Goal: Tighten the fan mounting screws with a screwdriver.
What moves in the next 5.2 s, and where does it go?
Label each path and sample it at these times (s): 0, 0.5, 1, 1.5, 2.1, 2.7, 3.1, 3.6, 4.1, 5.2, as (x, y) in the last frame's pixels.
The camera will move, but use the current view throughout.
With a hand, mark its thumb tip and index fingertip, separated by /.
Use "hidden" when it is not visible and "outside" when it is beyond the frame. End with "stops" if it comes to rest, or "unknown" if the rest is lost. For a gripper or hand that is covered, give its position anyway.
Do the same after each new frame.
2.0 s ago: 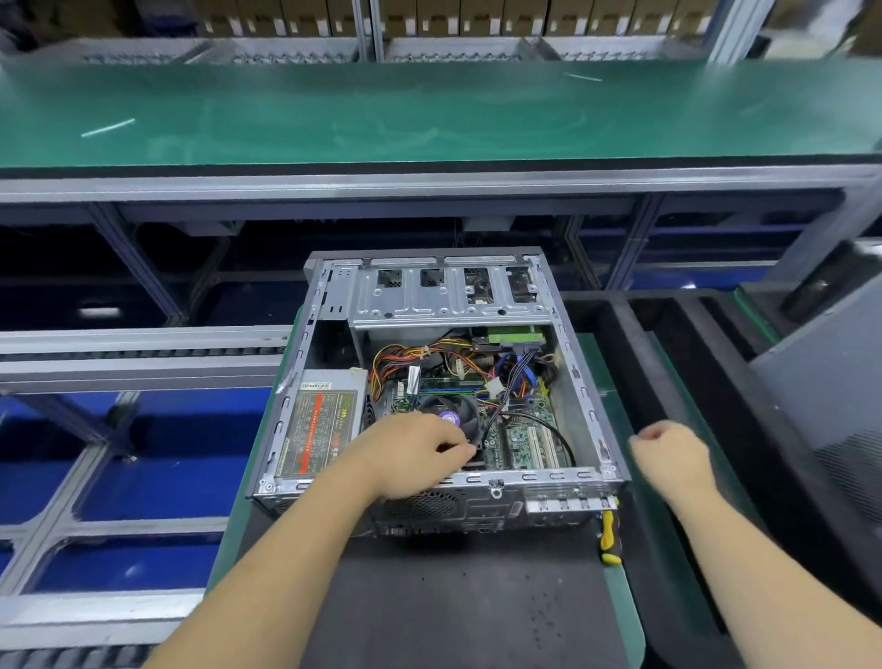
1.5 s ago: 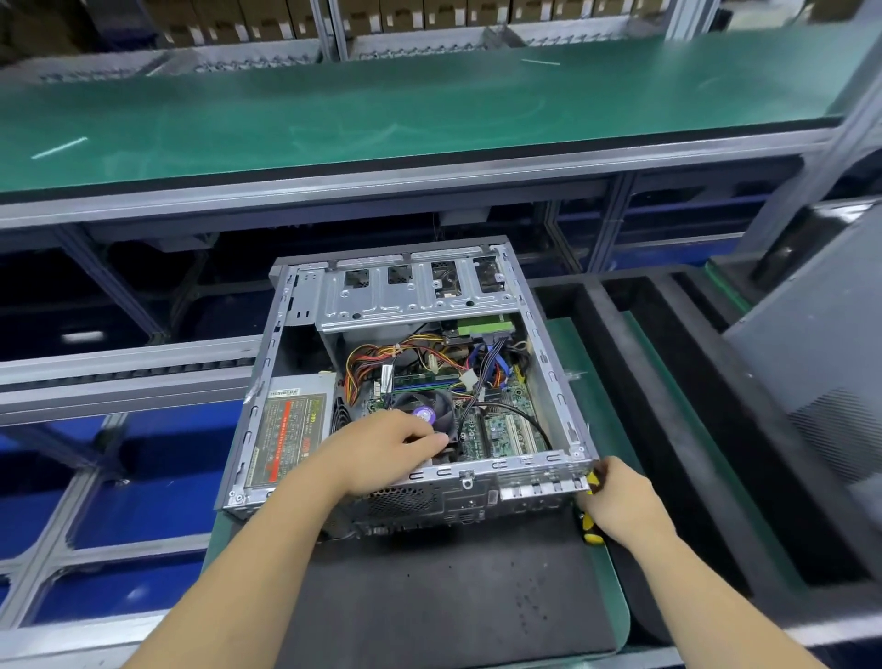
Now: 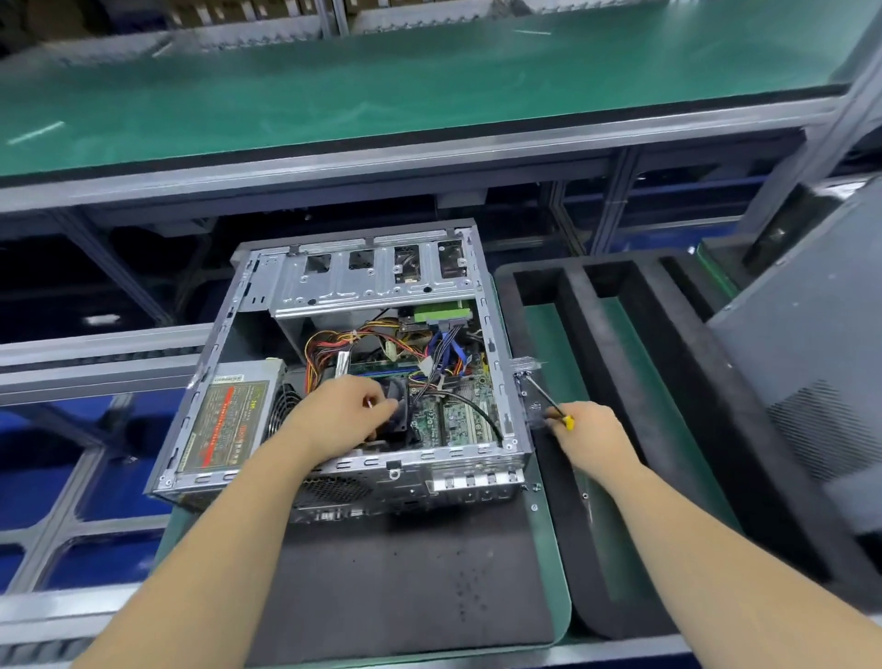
yellow and black screwdriver: (562, 417) (530, 382) (529, 386) (537, 392) (574, 395) (430, 371) (434, 372) (535, 323) (572, 480) (563, 496)
left hand: (394, 400)/(371, 429) (390, 407)/(365, 432) (393, 406)/(367, 431) (391, 406)/(372, 434) (410, 414)/(405, 430) (386, 388)/(390, 396) (399, 397)/(396, 411) (394, 402)/(389, 420) stops
right hand: (551, 422)/(543, 419) (529, 391)/(526, 397) (520, 400)/(525, 408) (525, 399)/(531, 409) (535, 392)/(532, 387) (392, 392)/(394, 392) (395, 389)/(402, 390) (522, 321)/(512, 299) (549, 468)/(571, 470) (571, 407)/(567, 395)

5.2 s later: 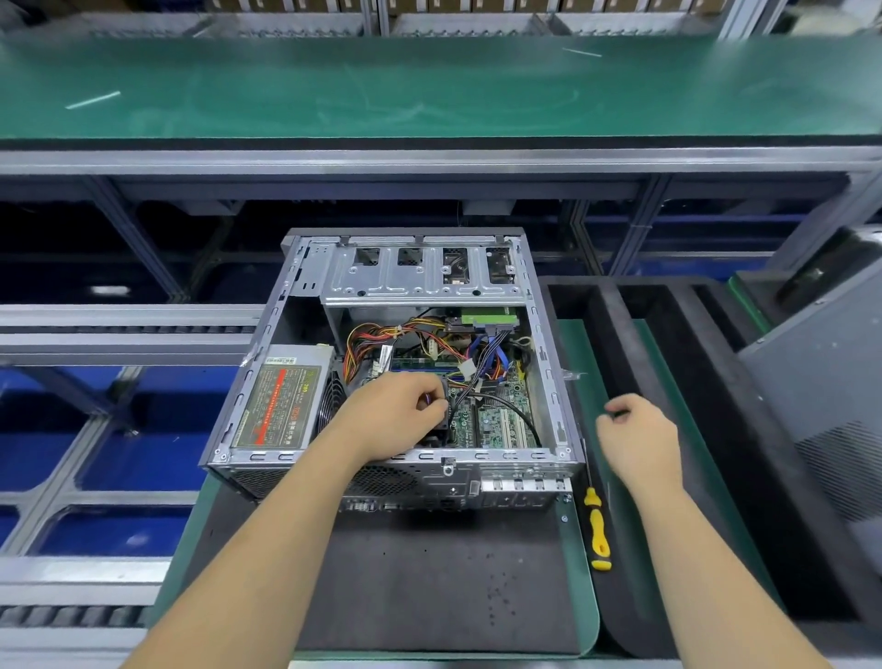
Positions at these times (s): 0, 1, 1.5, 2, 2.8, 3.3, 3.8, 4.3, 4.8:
yellow and black screwdriver: (595, 510) (521, 394) (502, 384) (488, 387) (488, 397) (497, 432) (492, 463) (470, 479) (451, 499)
black case fan: hidden hidden hidden (432, 417) hidden hidden (383, 425) hidden hidden
left hand: (443, 399)/(436, 416) (437, 380)/(437, 403) (433, 376)/(435, 397) (432, 377)/(432, 394) (445, 394)/(451, 406) (413, 433)/(400, 456) (401, 407)/(417, 415) (397, 431)/(409, 448) (402, 426)/(423, 432)
right hand: (611, 423)/(605, 410) (493, 383)/(503, 394) (488, 373)/(513, 401) (484, 378)/(510, 399) (453, 401)/(471, 423) (468, 431)/(456, 449) (461, 451)/(453, 475) (442, 459)/(431, 487) (416, 479)/(410, 500)

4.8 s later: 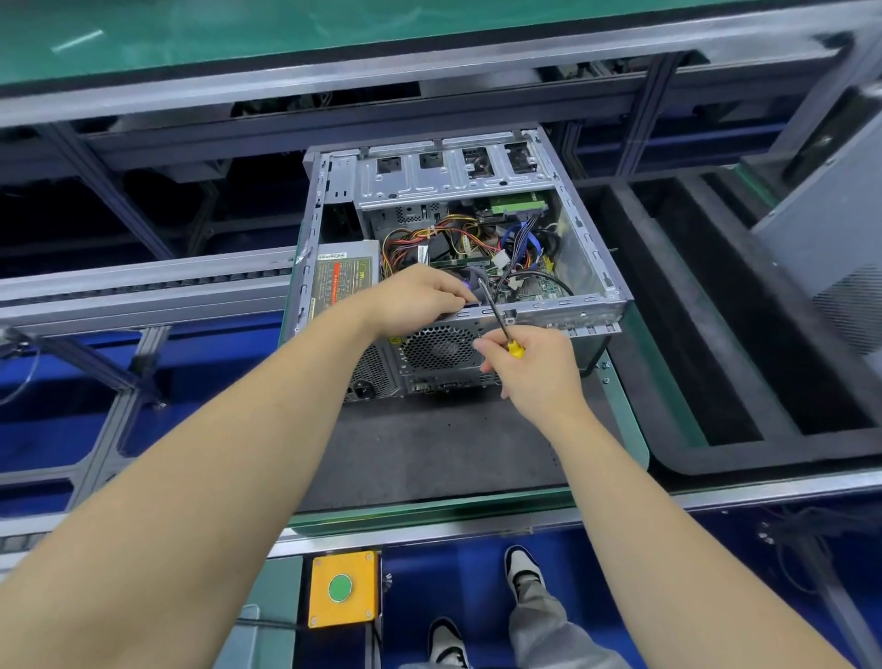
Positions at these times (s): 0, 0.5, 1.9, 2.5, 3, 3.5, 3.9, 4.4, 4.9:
yellow and black screwdriver: (514, 348) (508, 340) (514, 236) (477, 272) (502, 236) (511, 327) (499, 327) (488, 327) (489, 328)
left hand: (457, 299)/(476, 304) (450, 302)/(475, 307) (482, 327)/(473, 302) (482, 323)/(468, 299) (483, 326)/(474, 299) (482, 330)/(475, 305) (479, 329)/(474, 303) (472, 329)/(476, 302) (469, 333)/(475, 302)
right hand: (479, 339)/(477, 354) (476, 326)/(476, 345) (496, 243)/(485, 235) (463, 286)/(470, 303) (491, 240)/(493, 256) (490, 328)/(495, 347) (488, 328)/(494, 361) (477, 328)/(488, 356) (472, 333)/(489, 357)

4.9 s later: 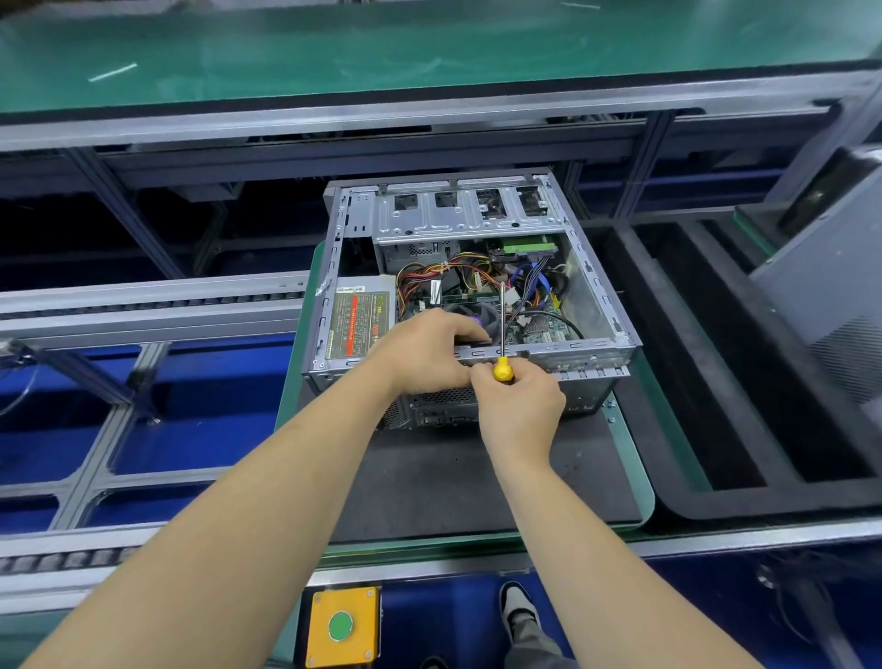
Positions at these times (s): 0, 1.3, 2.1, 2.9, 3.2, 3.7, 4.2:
yellow and black screwdriver: (503, 368) (519, 410) (525, 442) (501, 451) (509, 448) (519, 444) (515, 434)
right hand: (486, 372)/(503, 398) (502, 413)/(497, 417) (514, 443)/(520, 471) (471, 465)/(479, 474) (510, 450)/(490, 471) (523, 434)/(498, 466) (494, 435)/(497, 455)

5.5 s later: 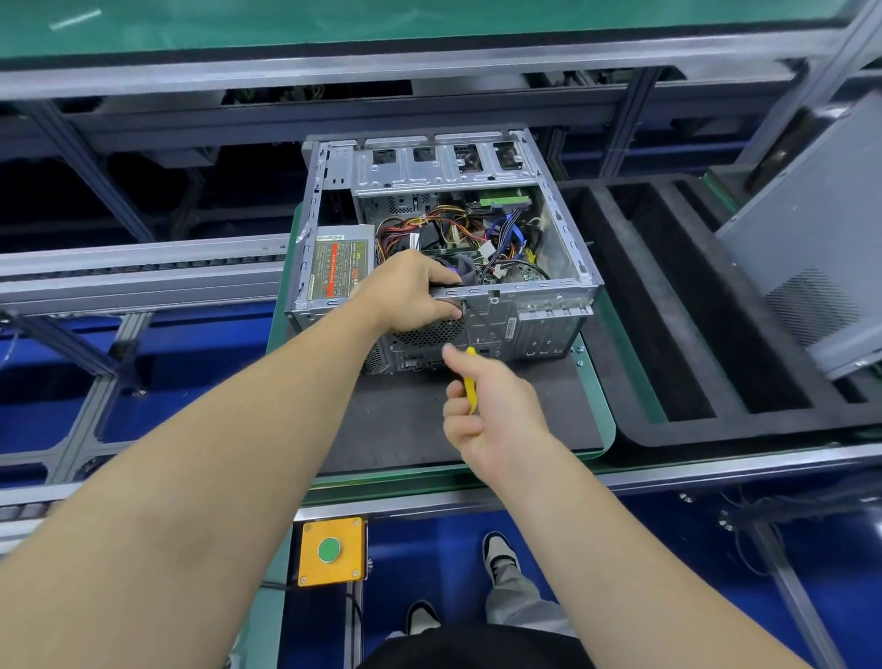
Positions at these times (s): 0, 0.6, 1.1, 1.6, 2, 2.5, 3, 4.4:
yellow and black screwdriver: (470, 361) (482, 373) (472, 371) (483, 365) (479, 364) (471, 354) (468, 361) (518, 328)
left hand: (459, 314)/(453, 278) (460, 313)/(454, 279) (461, 313)/(454, 279) (460, 314)/(454, 280) (458, 313)/(454, 279) (459, 312)/(454, 279) (460, 312)/(455, 279) (496, 266)/(486, 277)
right hand: (445, 350)/(448, 374) (485, 358)/(463, 394) (475, 357)/(449, 389) (481, 348)/(463, 377) (466, 340)/(456, 367) (468, 337)/(444, 355) (467, 350)/(456, 379) (505, 337)/(505, 357)

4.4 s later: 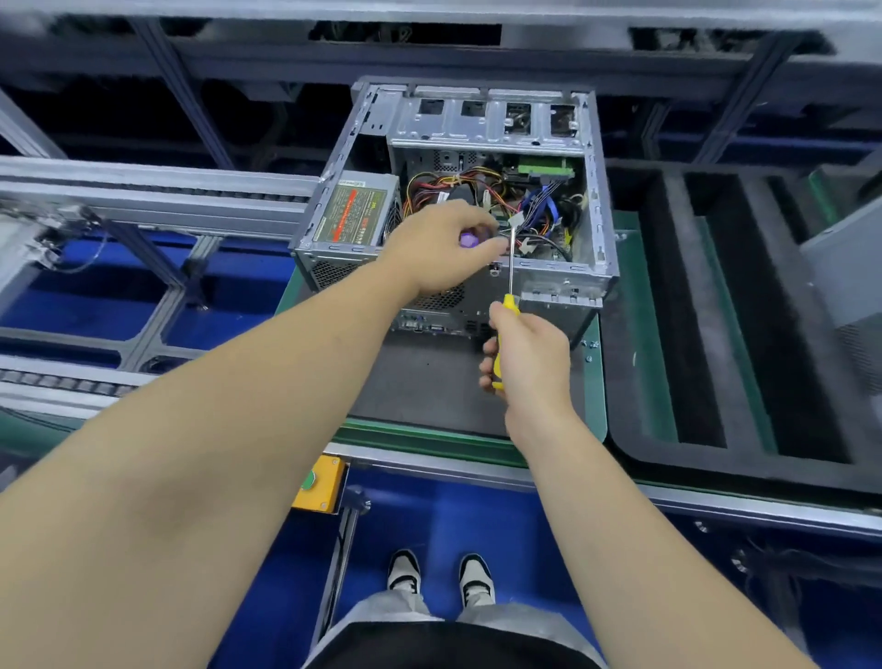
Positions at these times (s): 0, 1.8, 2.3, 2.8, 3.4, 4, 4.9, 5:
yellow and black screwdriver: (510, 305) (605, 199) (605, 200) (605, 199) (604, 197) (603, 195) (565, 196) (566, 200)
left hand: (504, 236)/(495, 247) (601, 204)/(590, 206) (602, 205)/(590, 206) (602, 204)/(592, 205) (600, 203)/(588, 205) (599, 196)/(585, 200) (560, 202)/(552, 203) (562, 205)/(552, 206)

